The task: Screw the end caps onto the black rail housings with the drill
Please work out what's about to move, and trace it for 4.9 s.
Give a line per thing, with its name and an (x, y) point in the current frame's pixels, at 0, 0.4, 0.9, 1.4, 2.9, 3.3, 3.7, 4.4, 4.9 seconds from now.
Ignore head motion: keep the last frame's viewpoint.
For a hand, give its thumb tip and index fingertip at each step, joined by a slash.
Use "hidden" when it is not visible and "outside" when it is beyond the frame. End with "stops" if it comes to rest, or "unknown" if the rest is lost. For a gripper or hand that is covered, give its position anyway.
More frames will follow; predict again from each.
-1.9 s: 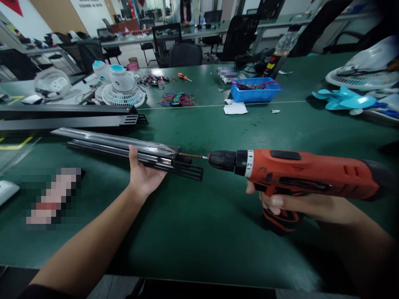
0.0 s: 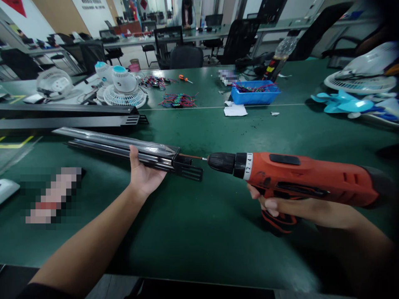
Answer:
right hand: (257, 201)/(254, 196) (256, 203)/(253, 196) (255, 206)/(254, 196) (256, 205)/(255, 197) (263, 193)/(248, 188) unknown

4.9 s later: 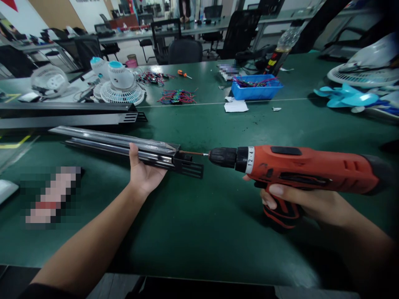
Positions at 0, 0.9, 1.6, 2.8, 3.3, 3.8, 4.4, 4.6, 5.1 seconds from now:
orange and black cordless drill: (294, 171) (291, 170) (293, 170) (301, 178) (304, 179) (307, 185) (305, 185) (303, 182) (306, 188)
right hand: (263, 183)/(258, 194) (261, 182)/(249, 185) (264, 192)/(241, 177) (272, 197)/(255, 189) (268, 197)/(256, 190) (274, 212)/(255, 197) (289, 222)/(245, 192) (283, 221)/(251, 199) (291, 232)/(250, 202)

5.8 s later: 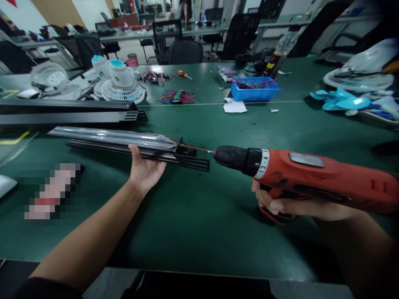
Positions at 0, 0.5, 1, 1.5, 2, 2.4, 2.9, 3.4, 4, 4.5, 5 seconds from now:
left hand: (132, 135)/(155, 133) (160, 155)/(152, 153) (163, 153)/(151, 155) (162, 154)/(153, 154) (163, 156)/(153, 155) (162, 154)/(153, 154) (161, 156)/(150, 156) (162, 156)/(153, 156) stops
right hand: (267, 205)/(255, 192) (269, 208)/(255, 193) (269, 208)/(255, 193) (268, 207)/(256, 193) (269, 207)/(257, 191) (270, 209)/(257, 195) (270, 207)/(255, 192) (271, 204)/(256, 190) (314, 223)/(260, 186) (271, 202)/(255, 188) (274, 209)/(250, 185)

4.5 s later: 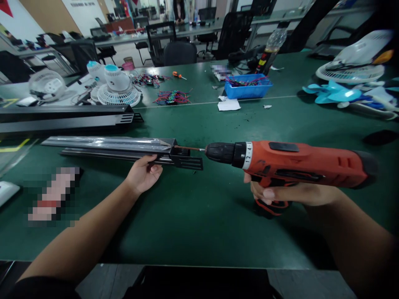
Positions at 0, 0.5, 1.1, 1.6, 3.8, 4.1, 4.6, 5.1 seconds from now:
right hand: (260, 193)/(246, 181) (263, 200)/(241, 179) (266, 201)/(248, 184) (262, 199)/(248, 185) unknown

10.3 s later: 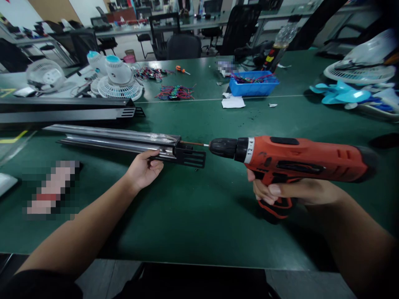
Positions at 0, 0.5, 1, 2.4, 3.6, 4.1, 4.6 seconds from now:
orange and black cordless drill: (291, 163) (292, 163) (291, 163) (296, 168) stops
right hand: (267, 190)/(250, 176) (267, 190)/(250, 177) (267, 190)/(251, 177) (263, 189)/(252, 179) (264, 194)/(252, 182) (262, 194)/(252, 183) (267, 197)/(251, 185)

